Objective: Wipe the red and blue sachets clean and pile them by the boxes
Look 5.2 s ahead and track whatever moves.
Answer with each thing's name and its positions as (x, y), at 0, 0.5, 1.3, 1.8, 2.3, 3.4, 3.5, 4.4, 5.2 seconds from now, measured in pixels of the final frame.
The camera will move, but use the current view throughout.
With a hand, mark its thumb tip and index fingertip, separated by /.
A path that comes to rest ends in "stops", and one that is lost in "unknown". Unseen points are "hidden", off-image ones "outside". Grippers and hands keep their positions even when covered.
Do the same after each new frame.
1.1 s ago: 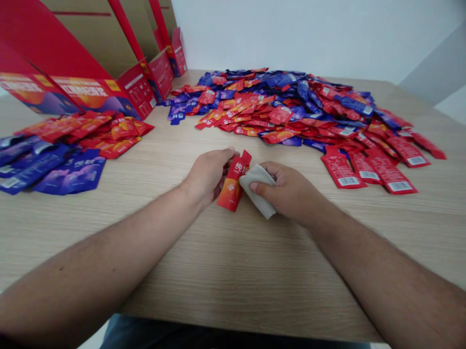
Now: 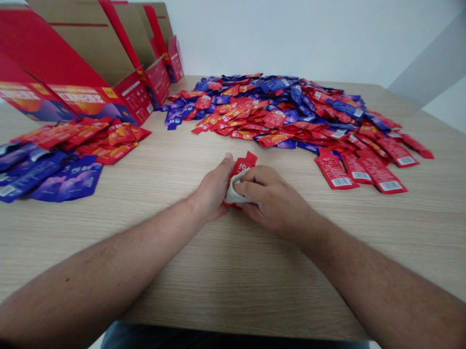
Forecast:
red sachet with orange fruit print: (241, 171) (236, 183) (241, 168) (235, 181) (233, 172) (230, 168) (233, 168) (239, 166) (241, 182)
white wiping cloth: (235, 190) (246, 177) (231, 195) (246, 179) (236, 196) (247, 181) (231, 195) (232, 193) (258, 170)
left hand: (234, 154)/(252, 169) (229, 152)/(252, 164) (232, 148)/(256, 169) (229, 151)/(254, 165) (230, 155)/(249, 162) (226, 152)/(246, 154) (225, 150)/(249, 158) (230, 150)/(257, 159) (244, 180)/(255, 166)
right hand: (245, 194)/(235, 192) (247, 189)/(237, 184) (240, 200)/(231, 200) (247, 190)/(237, 185) (243, 201)/(235, 198) (246, 192)/(239, 187) (240, 200)/(234, 197) (241, 195)/(233, 191) (252, 175)/(249, 166)

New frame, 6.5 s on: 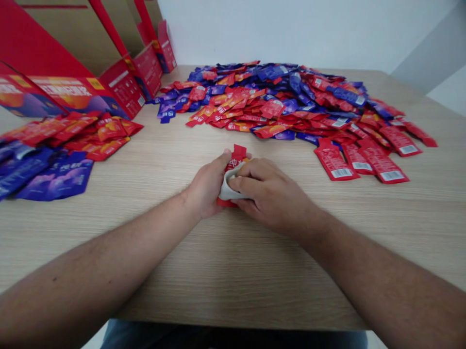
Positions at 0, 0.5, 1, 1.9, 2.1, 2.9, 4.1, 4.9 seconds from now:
red sachet with orange fruit print: (234, 163) (232, 184) (232, 166) (233, 191) (237, 185) (235, 190) (234, 189) (231, 175)
white wiping cloth: (230, 185) (239, 172) (231, 182) (244, 165) (254, 155) (249, 160) (245, 165) (240, 194)
left hand: (233, 151)/(254, 155) (231, 151)/(253, 152) (232, 152)/(254, 153) (231, 152)/(259, 157) (233, 151)/(263, 163) (231, 150)/(262, 159) (228, 146)/(260, 160) (238, 162)/(249, 153)
right hand: (237, 191)/(229, 190) (245, 185)/(233, 177) (243, 190)/(230, 186) (251, 174)/(239, 166) (253, 167)/(246, 155) (250, 172)/(241, 165) (248, 179)/(237, 169) (248, 200)/(237, 200)

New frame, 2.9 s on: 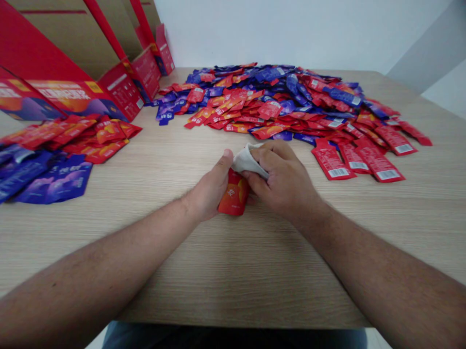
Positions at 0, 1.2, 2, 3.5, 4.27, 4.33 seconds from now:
red sachet with orange fruit print: (234, 191) (233, 190) (230, 177) (238, 187) (162, 181) (139, 181)
white wiping cloth: (247, 162) (244, 166) (239, 195) (261, 151) (266, 163) (266, 164)
left hand: (230, 152)/(260, 161) (227, 148)/(258, 161) (237, 163)/(248, 155) (238, 150)/(260, 174) (184, 170)/(178, 165) (163, 171)/(156, 165)
right hand: (248, 173)/(240, 166) (247, 180)/(236, 170) (247, 201)/(236, 201) (258, 159)/(255, 150) (261, 158)/(261, 152) (260, 159)/(260, 154)

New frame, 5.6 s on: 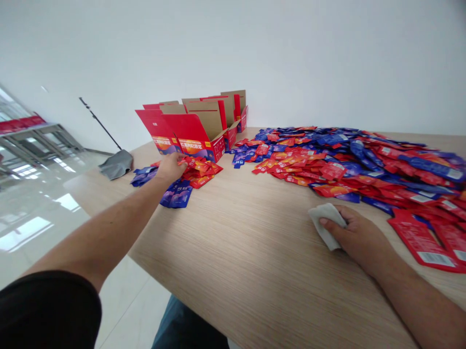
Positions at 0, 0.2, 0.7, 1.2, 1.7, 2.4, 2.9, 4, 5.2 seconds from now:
red sachet with orange fruit print: (185, 162) (205, 170) hidden hidden hidden hidden hidden hidden hidden
white wiping cloth: (327, 223) (327, 223) (326, 224) (323, 222) (317, 221) (314, 222) (325, 220) (306, 223) (309, 221)
red sachet with barcode: (331, 190) (331, 190) (331, 190) (331, 190) (342, 188) (307, 183) (293, 209) (300, 232) (301, 230)
left hand: (184, 163)/(184, 156) (207, 170)/(209, 166) (198, 162)/(196, 160) (250, 180)/(253, 174) (338, 194)/(329, 187) (307, 196)/(310, 185) (290, 214)/(294, 200) (301, 206)/(312, 213) (304, 207)/(314, 211)
right hand: (323, 216)/(320, 212) (322, 218)/(318, 213) (321, 218)/(317, 212) (320, 218)/(315, 211) (317, 220)/(310, 213) (313, 220)/(309, 218) (322, 216)/(317, 210) (314, 232)/(303, 224) (312, 229)/(305, 222)

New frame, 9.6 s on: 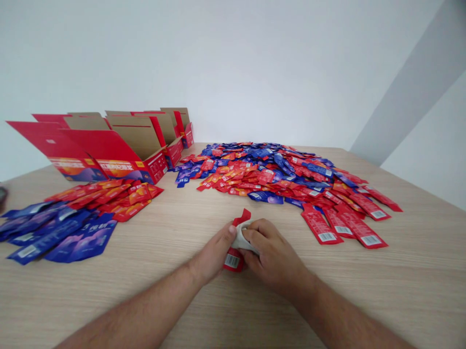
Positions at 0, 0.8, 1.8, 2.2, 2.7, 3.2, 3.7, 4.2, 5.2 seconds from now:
white wiping cloth: (242, 238) (246, 233) (247, 236) (246, 237) (250, 229) (250, 230) (252, 226) (253, 224) (250, 234)
right hand: (248, 246)/(240, 239) (248, 243)/(241, 237) (247, 244)/(242, 238) (249, 243)/(243, 236) (249, 239)/(244, 231) (250, 236)/(245, 228) (253, 230)/(249, 222) (252, 233)/(248, 225) (250, 241)/(245, 232)

